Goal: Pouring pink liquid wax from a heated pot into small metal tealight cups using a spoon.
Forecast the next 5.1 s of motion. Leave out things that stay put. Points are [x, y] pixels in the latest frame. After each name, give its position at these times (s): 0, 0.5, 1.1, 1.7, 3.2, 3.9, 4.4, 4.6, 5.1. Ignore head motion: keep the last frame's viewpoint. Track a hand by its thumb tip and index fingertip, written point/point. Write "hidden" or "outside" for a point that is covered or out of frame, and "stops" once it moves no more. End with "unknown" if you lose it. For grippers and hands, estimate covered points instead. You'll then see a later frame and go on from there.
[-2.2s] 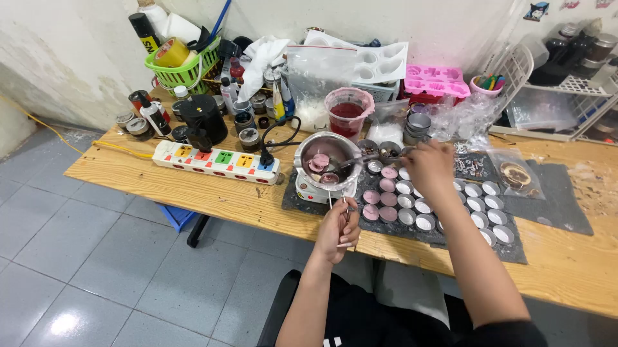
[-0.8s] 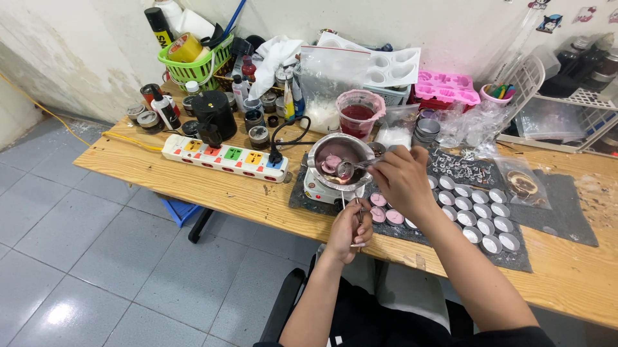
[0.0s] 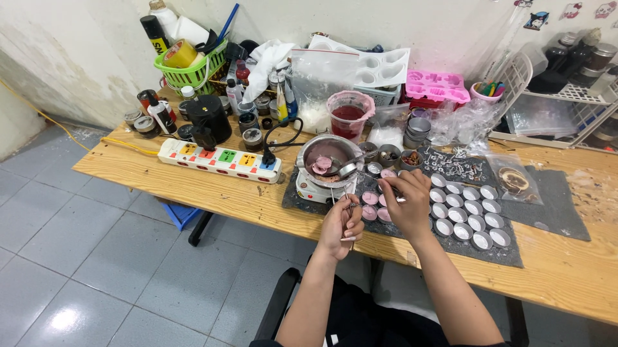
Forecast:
metal tweezers: [372, 176] [373, 176] [375, 175] [382, 169] [451, 188] [427, 200] hidden hidden hidden
small metal tealight cup: [348, 171] [349, 169] [352, 167] [361, 159] [449, 176] [428, 175] stops
right hand: [378, 183]/[382, 183] [381, 183]/[383, 184] [383, 182]/[386, 182] [391, 178]/[395, 177] [453, 192]/[456, 192] [429, 208]/[435, 208] [384, 172]/[390, 155] [368, 155]/[363, 155] [368, 171]/[364, 167]

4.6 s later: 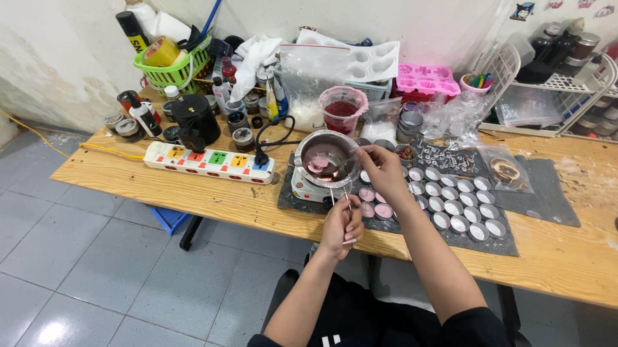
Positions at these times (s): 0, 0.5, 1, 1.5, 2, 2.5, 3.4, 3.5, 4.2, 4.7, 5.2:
metal spoon: [344, 165] [338, 170] [338, 169] [345, 173] [334, 151] [340, 157] [331, 168] [330, 174] [342, 159] [343, 171] [340, 170]
right hand: [359, 153]/[354, 153] [360, 169]/[356, 166] [365, 157]/[361, 156] [372, 151]/[363, 156] [376, 145]/[366, 145] [357, 164]/[356, 158] [366, 165]/[360, 165] [362, 172]/[358, 170] [368, 174]/[365, 167] [369, 183]/[365, 178] [364, 187]/[360, 180]

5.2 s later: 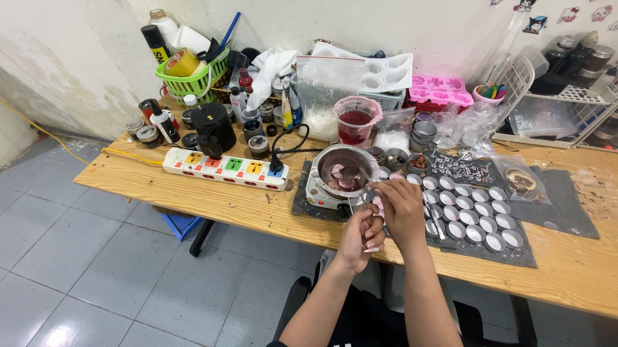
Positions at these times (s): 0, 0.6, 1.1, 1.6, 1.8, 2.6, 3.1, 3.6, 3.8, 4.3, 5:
metal spoon: [355, 175] [351, 170] [340, 181] [354, 183] [357, 168] [350, 182] [358, 174] [366, 180] [361, 179] [359, 164] [352, 170]
right hand: [377, 193]/[373, 186] [365, 180]/[363, 173] [361, 185]/[358, 180] [370, 183]/[368, 179] [374, 177]/[371, 170] [366, 184]/[365, 178] [376, 174]/[375, 170] [395, 162]/[385, 168] [397, 157]/[389, 161] [381, 167]/[379, 162] [367, 180]/[363, 172]

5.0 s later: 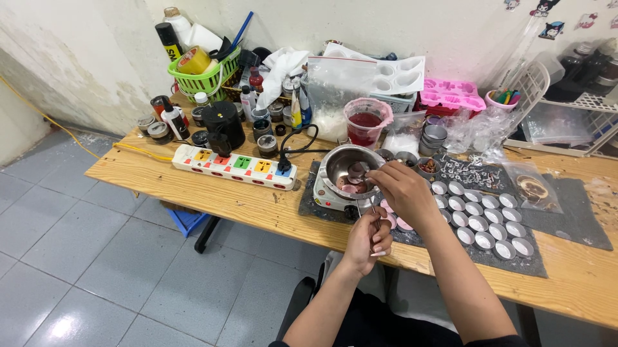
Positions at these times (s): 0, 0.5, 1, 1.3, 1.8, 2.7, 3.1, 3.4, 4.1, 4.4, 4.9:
right hand: [374, 182]/[371, 174] [380, 165]/[382, 164] [373, 178]/[371, 171] [375, 181]/[370, 175] [374, 174]/[370, 168] [377, 172]/[374, 167] [370, 179]/[369, 172] [373, 184]/[367, 174] [377, 170]/[379, 166] [376, 167]/[376, 163] [376, 175]/[376, 170]

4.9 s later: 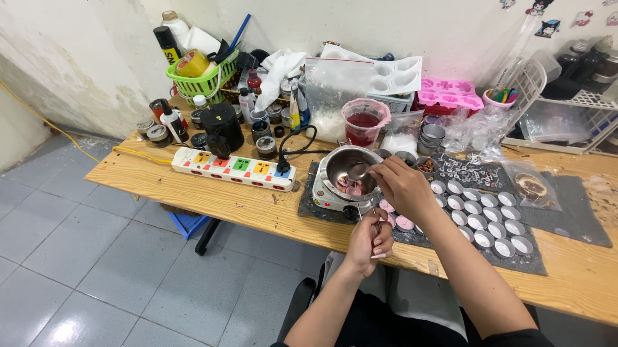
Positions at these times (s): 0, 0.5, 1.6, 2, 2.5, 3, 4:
right hand: [374, 174]/[373, 170] [374, 173]/[372, 168] [383, 168]/[381, 161] [376, 172]/[379, 170] [383, 165]/[386, 165] [377, 170]/[377, 167] [382, 177]/[381, 172]

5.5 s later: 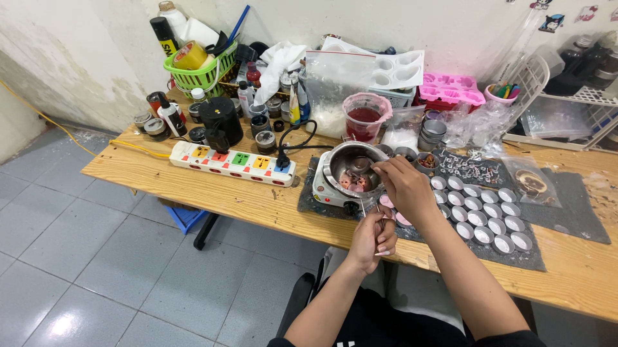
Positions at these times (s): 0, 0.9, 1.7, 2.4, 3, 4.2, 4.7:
metal spoon: [363, 166] [362, 166] [357, 167] [370, 169] [367, 169] [373, 175] [369, 182]
right hand: [379, 173]/[377, 166] [382, 163]/[381, 161] [379, 176]/[375, 169] [382, 168]/[384, 164] [388, 164]/[388, 164] [387, 164]/[390, 165] [390, 156]/[389, 164]

